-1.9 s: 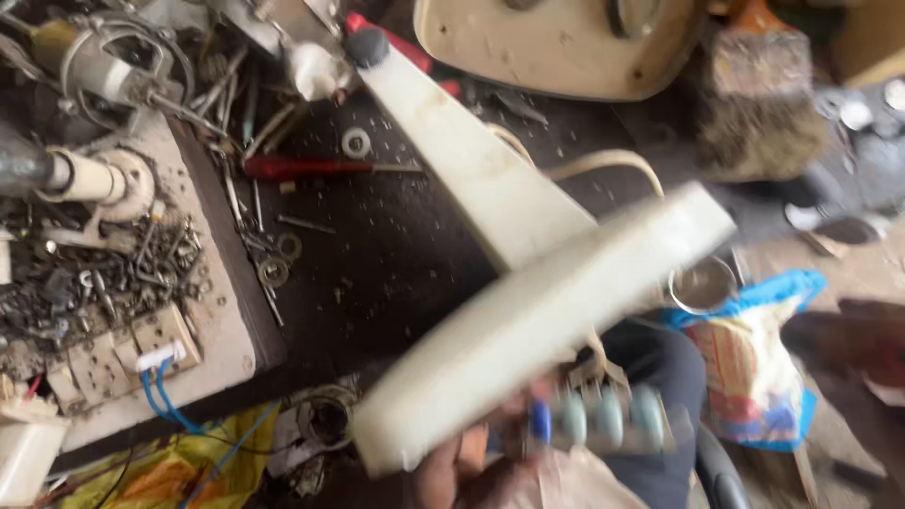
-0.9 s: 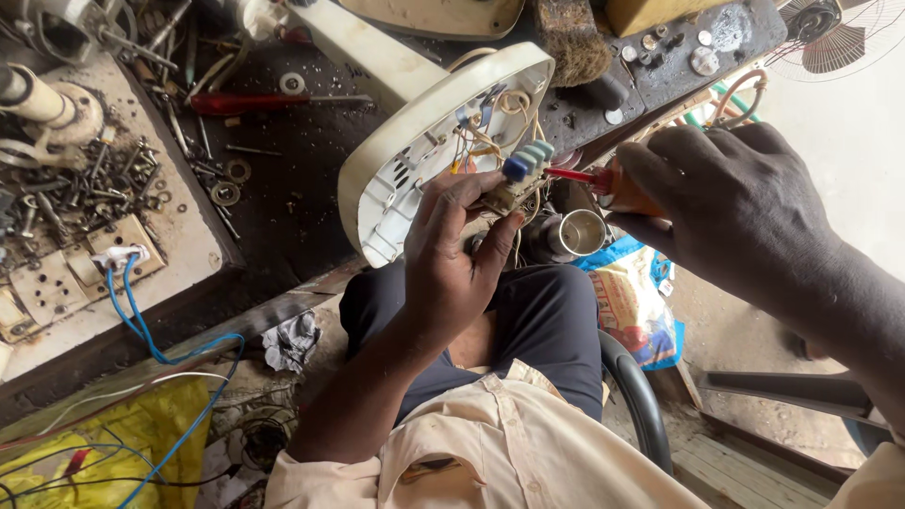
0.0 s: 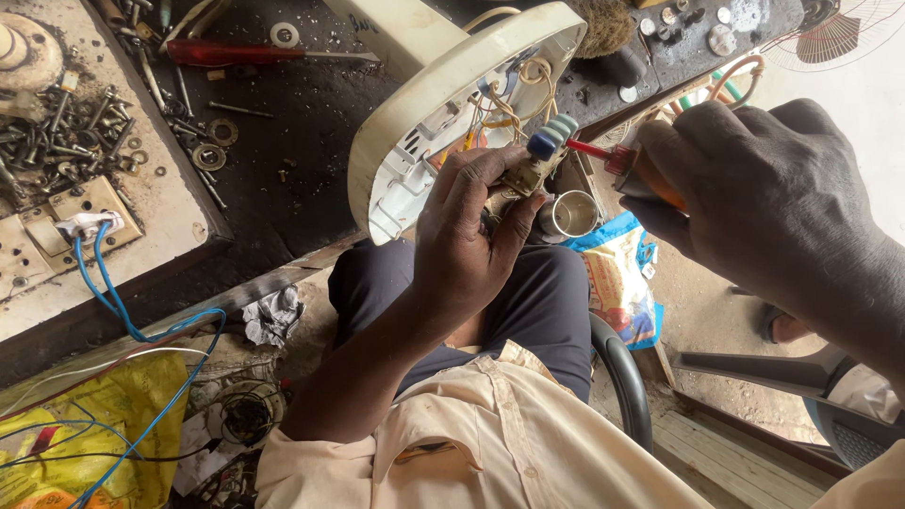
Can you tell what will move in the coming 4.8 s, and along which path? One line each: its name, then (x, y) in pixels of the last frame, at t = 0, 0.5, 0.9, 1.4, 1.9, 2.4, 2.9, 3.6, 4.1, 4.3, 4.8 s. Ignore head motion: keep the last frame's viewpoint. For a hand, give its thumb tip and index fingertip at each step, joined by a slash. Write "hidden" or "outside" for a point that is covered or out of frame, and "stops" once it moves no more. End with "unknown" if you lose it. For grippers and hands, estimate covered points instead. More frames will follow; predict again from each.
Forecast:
push-button switch assembly with blue and teal buttons: (542, 156) (539, 158) (539, 158) (537, 158) (554, 159) (554, 177) (540, 161) stops
oil bottle with red nozzle: (653, 173) (652, 175) (653, 176) (671, 182) (667, 193) (659, 205) (665, 197) (644, 185) (674, 192) (662, 201) (635, 194)
right hand: (625, 211)/(654, 157) (627, 214)/(652, 161) (627, 208)/(653, 159) (644, 222)/(673, 155) (624, 223)/(643, 178) (625, 236)/(635, 167) (639, 238)/(669, 168) (620, 226)/(644, 156) (641, 229)/(669, 159) (637, 239)/(658, 159) (614, 237)/(640, 167)

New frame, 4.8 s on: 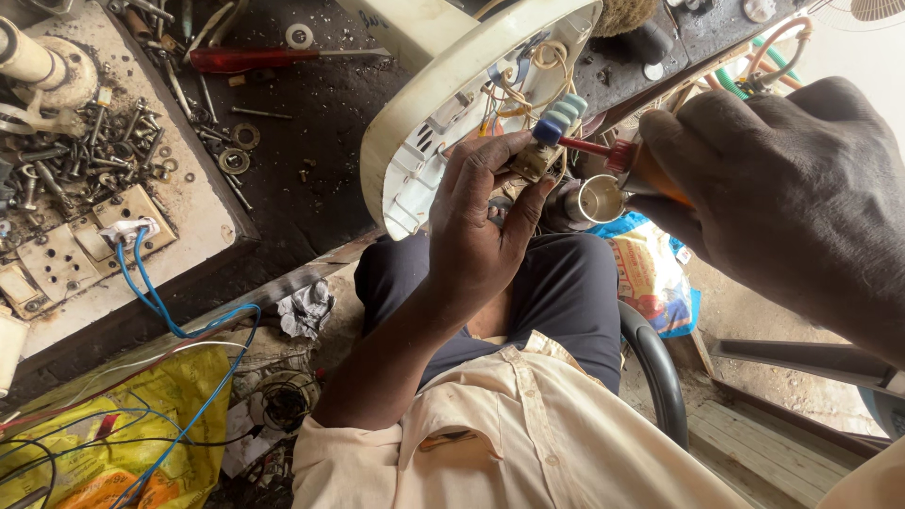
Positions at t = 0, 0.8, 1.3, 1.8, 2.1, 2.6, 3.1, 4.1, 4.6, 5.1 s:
push-button switch assembly with blue and teal buttons: (552, 137) (551, 135) (555, 141) (555, 142) (554, 141) (550, 140) (564, 124) (541, 89) stops
oil bottle with red nozzle: (655, 168) (688, 168) (660, 180) (676, 178) (668, 178) (676, 168) (712, 155) (651, 95) (656, 83) (664, 90)
left hand: (547, 182)/(526, 134) (546, 181)/(526, 133) (557, 185)/(530, 135) (555, 186)/(528, 135) (555, 184)/(526, 135) (546, 183)/(522, 136) (553, 162)/(536, 114) (516, 53)/(502, 63) (516, 59)/(499, 69) (516, 60)/(502, 65)
right hand: (633, 214)/(659, 140) (661, 210)/(684, 123) (639, 222)/(652, 136) (652, 219)/(670, 137) (647, 220)/(663, 135) (652, 207)/(665, 124) (667, 198)/(694, 117) (619, 144)/(645, 62) (630, 115)/(638, 49) (637, 99)/(633, 49)

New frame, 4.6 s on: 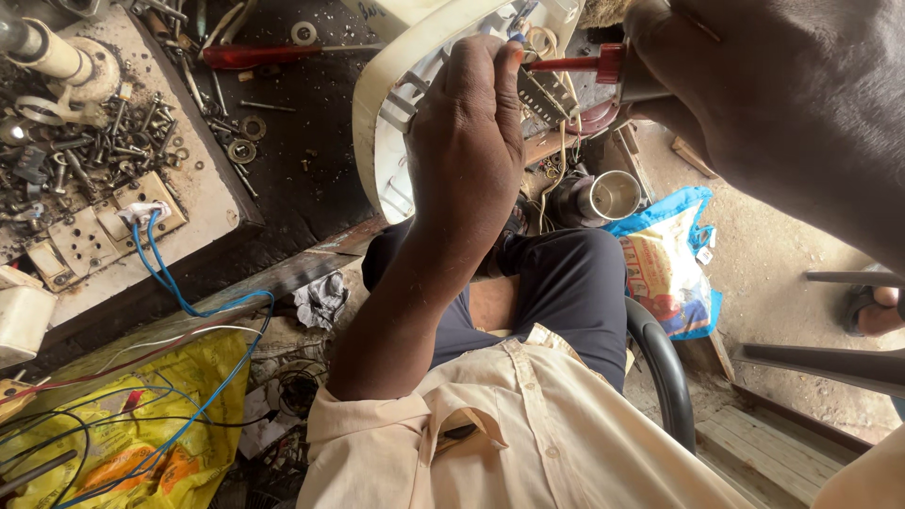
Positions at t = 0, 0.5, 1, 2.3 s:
oil bottle with red nozzle: (651, 72) (659, 80) (672, 95) (669, 99)
right hand: (625, 105)/(631, 39) (633, 89)/(628, 40) (651, 122)/(660, 47) (642, 130)/(645, 54)

